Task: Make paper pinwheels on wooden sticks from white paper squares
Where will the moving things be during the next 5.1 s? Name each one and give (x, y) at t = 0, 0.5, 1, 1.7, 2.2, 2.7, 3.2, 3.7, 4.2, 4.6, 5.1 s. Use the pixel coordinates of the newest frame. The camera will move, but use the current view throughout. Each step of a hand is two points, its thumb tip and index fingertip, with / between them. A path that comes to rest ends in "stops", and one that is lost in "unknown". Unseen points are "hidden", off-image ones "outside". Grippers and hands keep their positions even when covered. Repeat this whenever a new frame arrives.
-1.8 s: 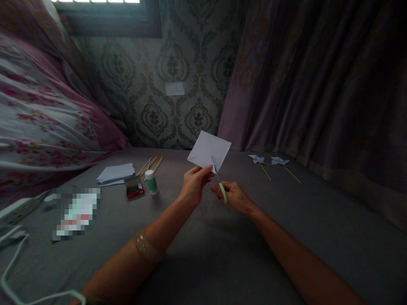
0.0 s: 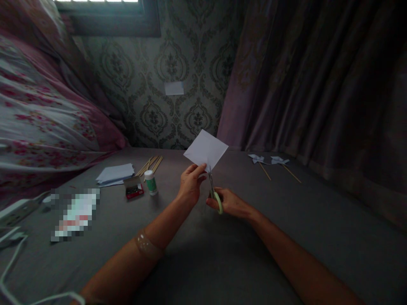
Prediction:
white paper square: (206, 151) (197, 157) (218, 167) (218, 167) (217, 166) (217, 167) (201, 155) (204, 157) stops
green-handled scissors: (214, 191) (228, 175) (245, 164) (242, 167) (241, 168) (240, 169) (221, 185) (216, 189) stops
left hand: (207, 165)/(203, 166) (202, 167)/(198, 166) (211, 174)/(208, 174) (208, 171)/(206, 174) (219, 178)/(215, 180) (220, 179)/(215, 182) (206, 167)/(198, 171) (209, 169)/(204, 172) stops
right hand: (203, 203)/(213, 204) (218, 180)/(227, 188) (235, 168)/(236, 175) (230, 173)/(232, 174) (230, 172)/(231, 174) (228, 173)/(231, 176) (213, 185)/(217, 200) (209, 191)/(215, 205) stops

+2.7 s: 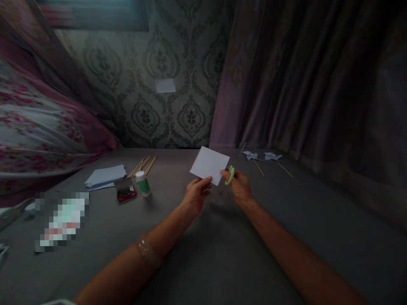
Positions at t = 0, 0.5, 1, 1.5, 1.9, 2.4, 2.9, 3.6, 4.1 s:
white paper square: (210, 165) (193, 154) (197, 156) (197, 156) (196, 155) (197, 156) (196, 155) (199, 155) (201, 155)
green-handled scissors: (233, 167) (214, 184) (210, 188) (210, 186) (210, 186) (210, 186) (210, 186) (211, 184) (212, 183)
left hand: (214, 178)/(208, 180) (198, 166)/(191, 171) (202, 168)/(197, 171) (203, 168)/(197, 170) (202, 168)/(197, 170) (202, 168)/(197, 171) (202, 168)/(196, 171) (204, 169)/(198, 172) (205, 169)/(201, 172)
right hand: (221, 171)/(225, 174) (206, 184)/(211, 199) (202, 191)/(209, 204) (204, 189)/(210, 203) (203, 189)/(211, 202) (202, 190)/(212, 202) (201, 191)/(212, 202) (202, 190)/(212, 199) (203, 189)/(213, 198)

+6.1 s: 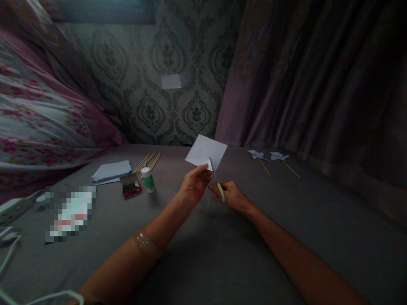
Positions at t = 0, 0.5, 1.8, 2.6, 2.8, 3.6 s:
white paper square: (207, 152) (206, 152) (214, 168) (216, 163) (211, 160) (203, 156)
green-handled scissors: (218, 182) (218, 182) (241, 166) (238, 168) (237, 169) (217, 186)
left hand: (209, 165)/(205, 166) (207, 166)/(204, 167) (207, 176)/(204, 174) (218, 178)/(212, 178) (213, 173)/(208, 175) (207, 167)/(201, 167)
right hand: (209, 187)/(219, 197) (208, 187)/(219, 196) (230, 169)/(233, 177) (226, 171)/(228, 174) (225, 171)/(229, 179) (210, 187)/(216, 202)

